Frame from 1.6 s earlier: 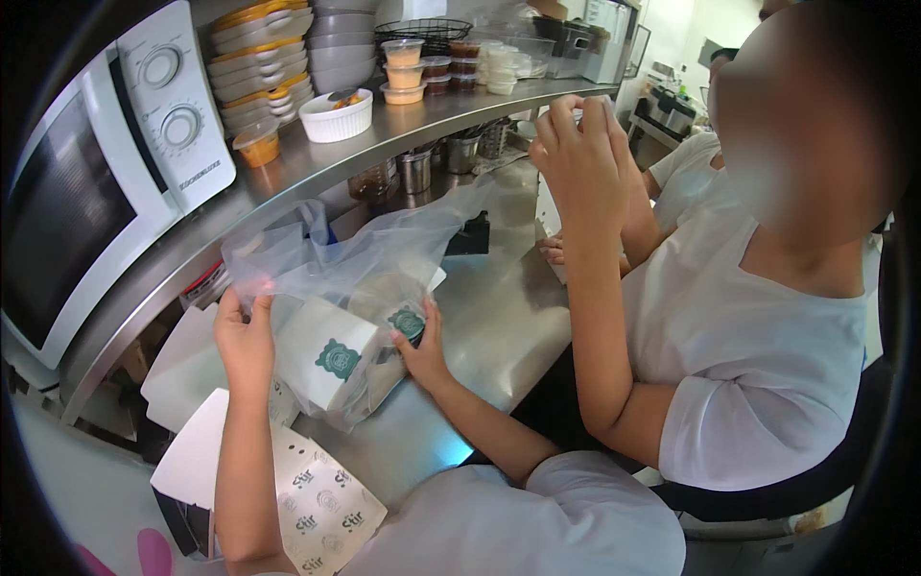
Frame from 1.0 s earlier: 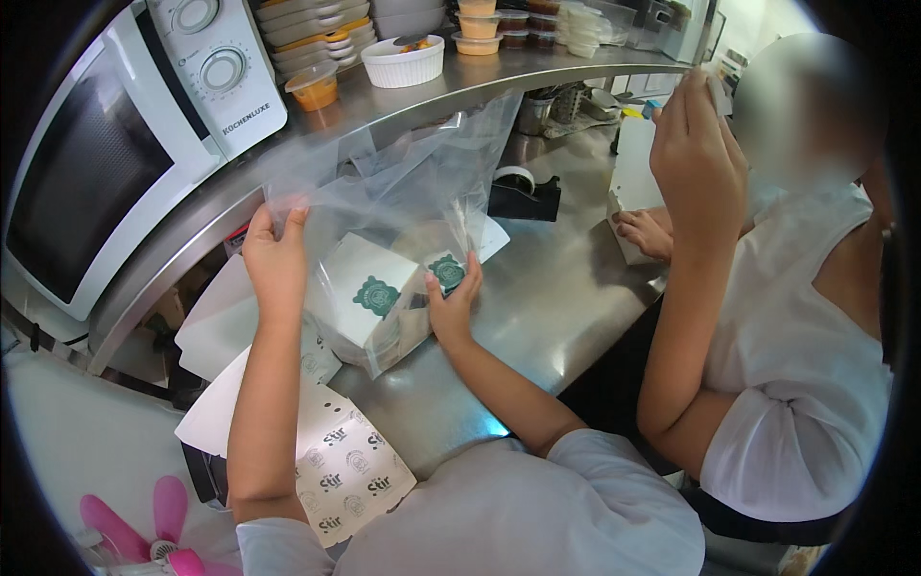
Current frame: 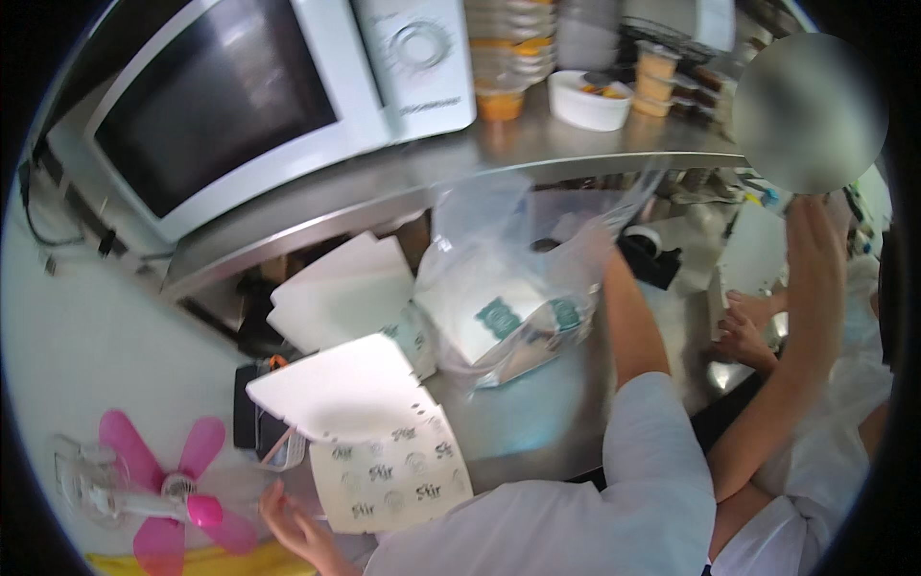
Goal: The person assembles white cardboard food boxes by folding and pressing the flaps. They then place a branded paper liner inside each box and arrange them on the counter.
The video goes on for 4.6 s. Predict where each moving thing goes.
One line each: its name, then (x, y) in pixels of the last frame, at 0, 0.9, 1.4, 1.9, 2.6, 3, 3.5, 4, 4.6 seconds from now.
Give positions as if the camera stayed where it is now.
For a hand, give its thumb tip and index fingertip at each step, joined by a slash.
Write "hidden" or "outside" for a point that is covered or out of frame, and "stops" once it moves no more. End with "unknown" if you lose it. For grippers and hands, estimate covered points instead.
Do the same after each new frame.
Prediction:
clear plastic bag of packed boxes: (507, 295) (496, 323) stops
white lined food box with vent holes: (368, 429) (373, 443) (355, 459) (333, 499) (348, 440) (414, 453) (404, 405) (401, 410) (419, 418)
white lined food box with plain lid: (360, 305) (360, 305) (353, 320) (358, 319) (395, 454) (365, 442) (392, 420) (390, 428) (401, 441)
left hand: (292, 501)/(276, 489) (329, 505)/(327, 484) (333, 538)/(318, 507) outside/(297, 547) (340, 518)/(320, 476) (367, 482)/(353, 447) (373, 471)/(355, 444) (373, 471)/(350, 446) (383, 474)/(361, 447)
right hand: (573, 223)/(572, 217) (458, 458)/(443, 418) (405, 390)/(388, 379) (410, 397)/(402, 388) (512, 520)/(503, 520) (470, 500)/(445, 502) (460, 493)/(435, 485) (465, 496)/(435, 493) (482, 502)/(454, 497)

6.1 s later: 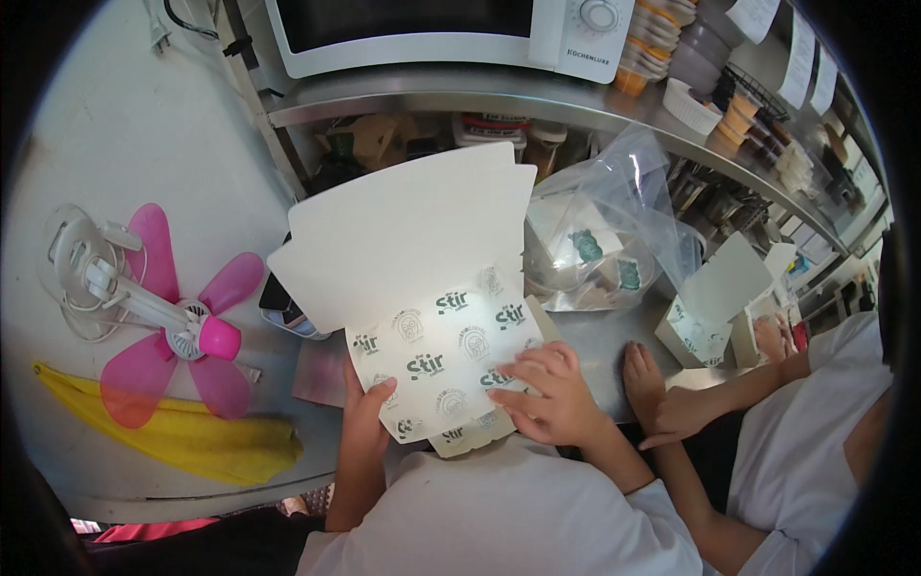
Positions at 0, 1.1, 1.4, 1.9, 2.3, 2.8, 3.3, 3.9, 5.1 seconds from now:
white lined food box with plain lid: (424, 295) (458, 343) (473, 346) (499, 363) (462, 377) (405, 405) (418, 393) (401, 406) (464, 306)
left hand: (394, 386)/(365, 343) (402, 359)/(378, 310) (408, 362)/(393, 310) (425, 373)/(410, 327) (413, 365)/(396, 361) (355, 406)/(337, 383) (371, 400)/(358, 378) (370, 420)/(351, 396) (444, 353)/(442, 334)
right hand: (522, 403)/(503, 391) (538, 364)/(544, 323) (543, 345)/(549, 302) (554, 309)/(547, 298) (542, 320)/(539, 303) (462, 316)/(453, 300) (509, 343)/(502, 276) (500, 343)/(488, 276) (522, 314)/(507, 270)

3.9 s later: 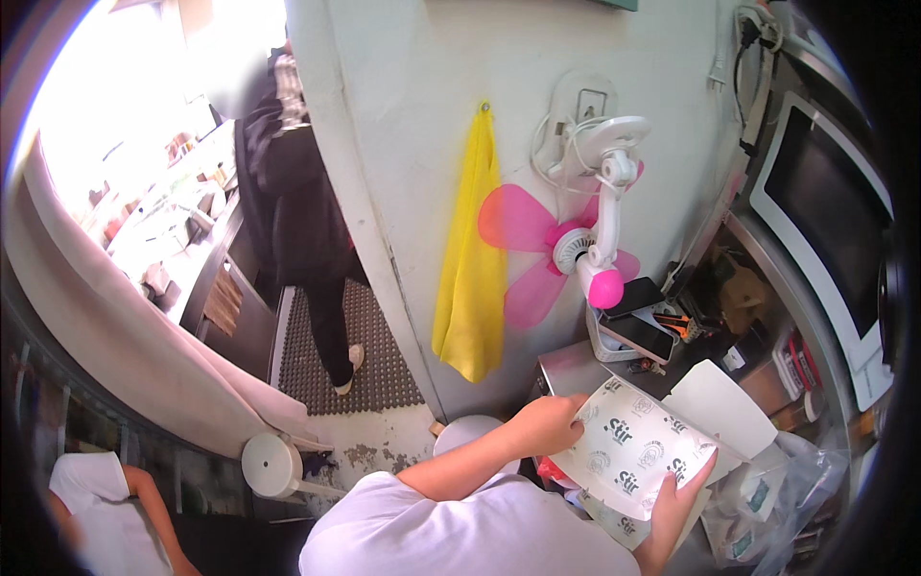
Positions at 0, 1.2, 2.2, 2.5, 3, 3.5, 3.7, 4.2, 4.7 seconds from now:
white lined food box with vent holes: (715, 418) (715, 418) (681, 441) (694, 444) (690, 430) (672, 424) stops
white lined food box with plain lid: (640, 444) (739, 434) outside (711, 558) (717, 541) stops
left hand: (580, 427)/(585, 403) (655, 450)/(661, 440) (617, 421)/(632, 407) (602, 461)/(623, 454) (591, 475)/(601, 473) (586, 461)/(604, 447) (581, 456)/(603, 437) (577, 449)/(615, 425) (584, 447)/(618, 430)
right hand: (669, 484)/(712, 443) (703, 482)/(720, 453) outside outside outside (646, 480)/(646, 472) (642, 494)/(647, 483) (639, 504)/(653, 466) (628, 513)/(650, 476)

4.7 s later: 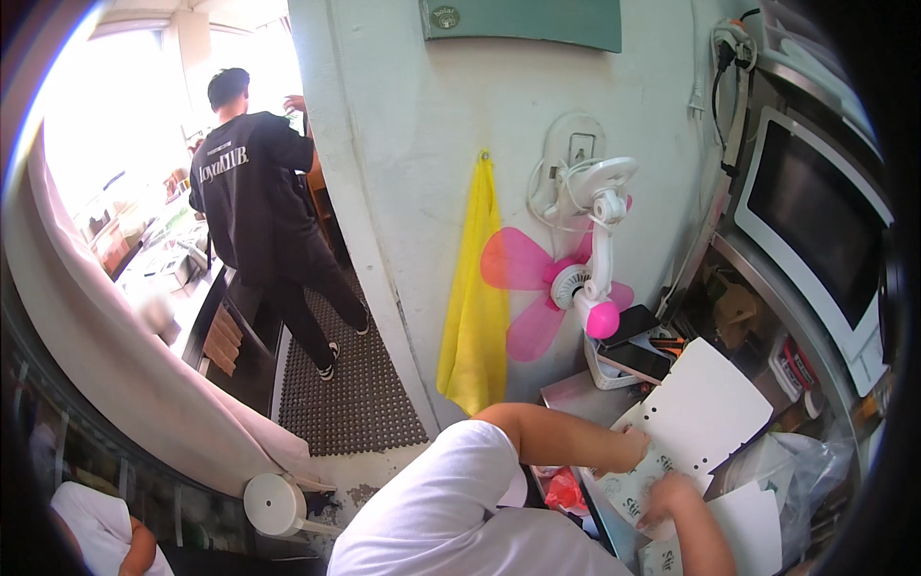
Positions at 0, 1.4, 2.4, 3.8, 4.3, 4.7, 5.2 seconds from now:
left hand: (593, 472)/(626, 453) (653, 505)/(682, 470) (638, 547)/(685, 521) outside unknown
right hand: (643, 530)/(660, 493) (679, 490)/(677, 481) (620, 545)/(618, 513) outside/(692, 557) unknown

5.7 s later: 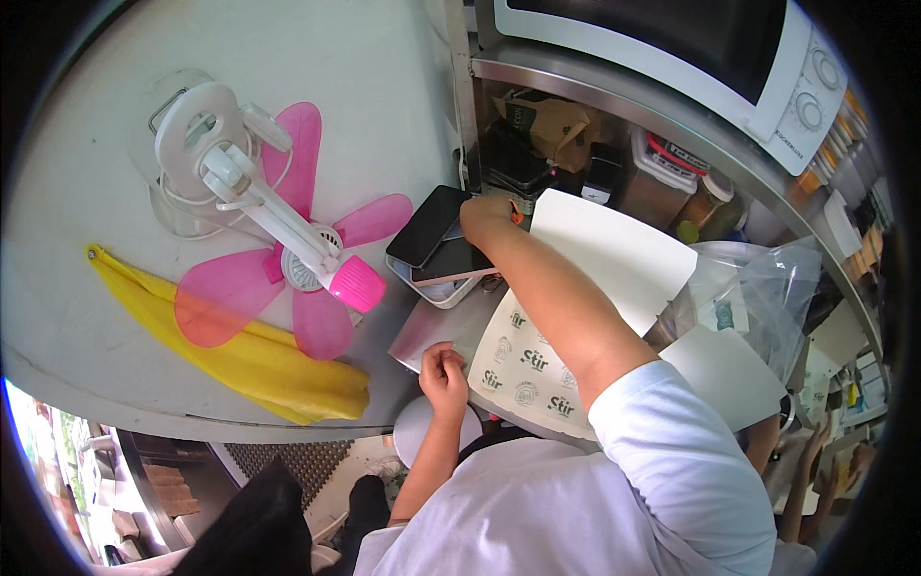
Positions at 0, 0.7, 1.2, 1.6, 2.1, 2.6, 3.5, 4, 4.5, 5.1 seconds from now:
strip of green logo stickers: hidden hidden hidden hidden hidden (848, 179) (849, 447) (786, 464) (777, 459) (777, 456)
left hand: (448, 357)/(449, 346) (464, 292)/(460, 271) (467, 292)/(465, 276) (465, 292)/(464, 274) (464, 291)/(463, 273) (445, 281)/(448, 258) (455, 291)/(441, 261) stops
right hand: (474, 226)/(473, 222) (475, 219)/(473, 218) (473, 233)/(469, 233) (475, 228)/(476, 222) (480, 209)/(477, 206) (852, 224)/(858, 219) (845, 440)/(850, 456) (785, 464)/(788, 463) (773, 461)/(780, 457) (773, 459)/(780, 457)

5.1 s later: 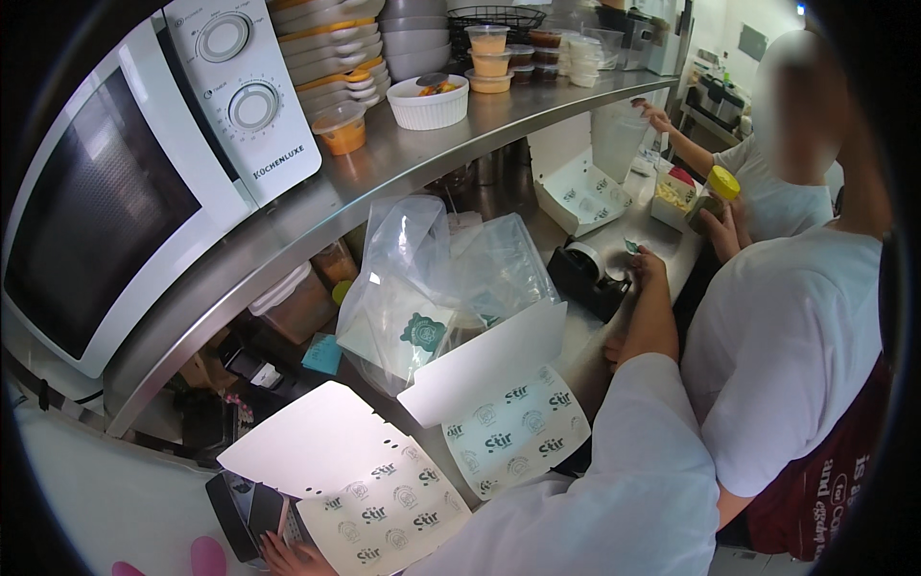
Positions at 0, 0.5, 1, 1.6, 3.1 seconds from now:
right hand: (633, 255)/(636, 244) (629, 257)/(632, 244) (630, 256)/(632, 243) (606, 245)/(600, 242) (548, 311)/(526, 285)

